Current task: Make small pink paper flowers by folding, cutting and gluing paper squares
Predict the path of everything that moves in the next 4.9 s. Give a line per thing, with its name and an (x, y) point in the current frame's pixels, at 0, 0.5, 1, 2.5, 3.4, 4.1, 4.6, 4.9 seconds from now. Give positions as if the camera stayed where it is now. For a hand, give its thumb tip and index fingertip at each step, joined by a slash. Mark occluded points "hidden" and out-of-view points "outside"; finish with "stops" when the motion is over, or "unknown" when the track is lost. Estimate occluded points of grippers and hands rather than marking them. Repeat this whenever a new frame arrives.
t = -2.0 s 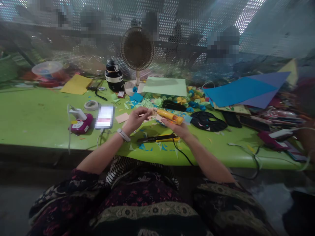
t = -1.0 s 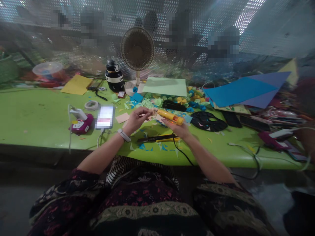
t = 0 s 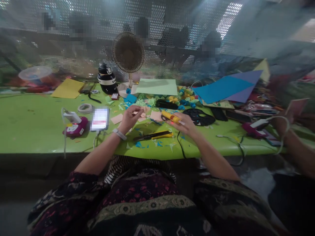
yellow hot glue gun: (171, 117) (193, 118) stops
left hand: (144, 110)/(142, 112) (142, 110)/(141, 112) (140, 109)/(139, 110) (146, 116)/(147, 115) (147, 116)/(147, 115) stops
right hand: (168, 122)/(173, 122) (192, 123)/(198, 120) (154, 122)/(153, 122) (153, 115)/(153, 116) stops

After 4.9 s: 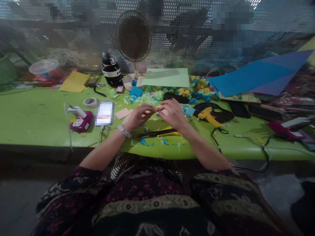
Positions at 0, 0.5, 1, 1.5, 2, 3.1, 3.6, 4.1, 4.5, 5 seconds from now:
left hand: (154, 113)/(155, 112) (154, 114)/(156, 112) (152, 111)/(152, 110) (152, 113)/(153, 110) (153, 113)/(154, 111) (154, 114)/(154, 112) (154, 114)/(155, 112) (154, 114)/(155, 112) (152, 112)/(153, 110) (151, 109)/(150, 107)
right hand: (158, 111)/(158, 112) (159, 111)/(158, 112) (160, 110)/(160, 108) (158, 111)/(159, 110) (159, 110)/(159, 111) (158, 111)/(157, 111) (158, 110)/(158, 112) (159, 111)/(159, 112) (160, 109)/(160, 107) (160, 109)/(160, 105)

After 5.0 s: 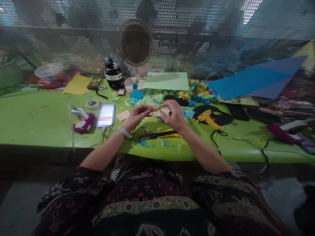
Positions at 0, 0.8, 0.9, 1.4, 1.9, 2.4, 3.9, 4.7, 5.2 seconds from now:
right hand: (161, 112)/(160, 108) (160, 112)/(160, 112) (159, 112)/(160, 112) (158, 114)/(158, 114) (158, 113)/(158, 113) (158, 112)/(155, 112) (161, 111)/(156, 108) (157, 111)/(158, 110) (158, 111)/(158, 110)

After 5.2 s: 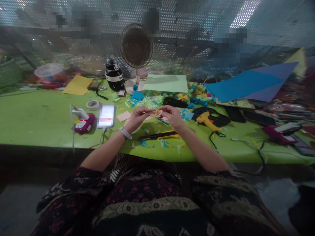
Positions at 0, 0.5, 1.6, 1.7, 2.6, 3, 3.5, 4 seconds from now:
small pink paper flower: (156, 113) (155, 112) (205, 86) (204, 86) hidden hidden hidden hidden
black-handled scissors: hidden hidden (172, 115) (172, 115) (172, 115) (172, 113) (172, 112) (174, 107)
left hand: (151, 113)/(154, 111) (151, 111)/(152, 107) (143, 102)/(142, 100) (141, 101)/(141, 99) (135, 96)/(134, 94) (136, 98)/(136, 96) (144, 105)/(143, 103) (144, 106)/(144, 104)
right hand: (158, 112)/(158, 111) (157, 112)/(157, 110) (201, 85)/(205, 88) (199, 84)/(204, 87) (139, 118)/(139, 112) (164, 111)/(163, 110) (171, 118)/(171, 113) (177, 113)/(171, 102)

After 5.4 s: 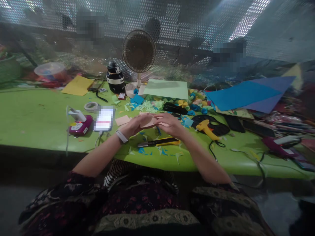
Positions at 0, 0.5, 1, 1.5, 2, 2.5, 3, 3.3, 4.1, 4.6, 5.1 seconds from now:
pink paper square: (149, 121) (150, 119) (151, 119) (151, 119) (152, 119) (155, 119) stops
left hand: (150, 112)/(154, 116) (154, 120)/(157, 118) (155, 120)/(157, 120) (155, 120)/(157, 121) (155, 120)/(158, 119) (155, 120)/(156, 121) (155, 120)/(155, 122) (155, 120)/(154, 122) (154, 119)/(152, 121) (155, 121)/(153, 123) (154, 123)/(151, 125)
right hand: (156, 124)/(153, 126) (156, 117)/(158, 120) (155, 119)/(158, 121) (155, 119)/(158, 121) (155, 117)/(161, 118) (156, 115)/(161, 119) (153, 119)/(156, 122) (155, 118)/(158, 122) (158, 121)/(159, 122) (157, 123)/(159, 124) (158, 122)/(161, 124)

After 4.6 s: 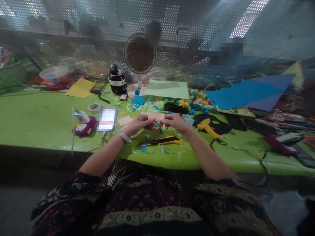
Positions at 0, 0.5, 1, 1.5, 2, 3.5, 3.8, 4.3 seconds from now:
left hand: (157, 120)/(155, 123) (156, 122)/(153, 125) (153, 114)/(154, 117) (154, 113)/(148, 120) (156, 120)/(153, 124) (157, 123)/(157, 126) (157, 124)/(158, 126) (158, 126)/(157, 130)
right hand: (159, 122)/(161, 124) (160, 122)/(163, 124) (157, 119)/(157, 121) (157, 126)/(156, 123) (156, 123)/(155, 123) (156, 119)/(158, 121) (159, 115)/(163, 118) (155, 120)/(160, 124)

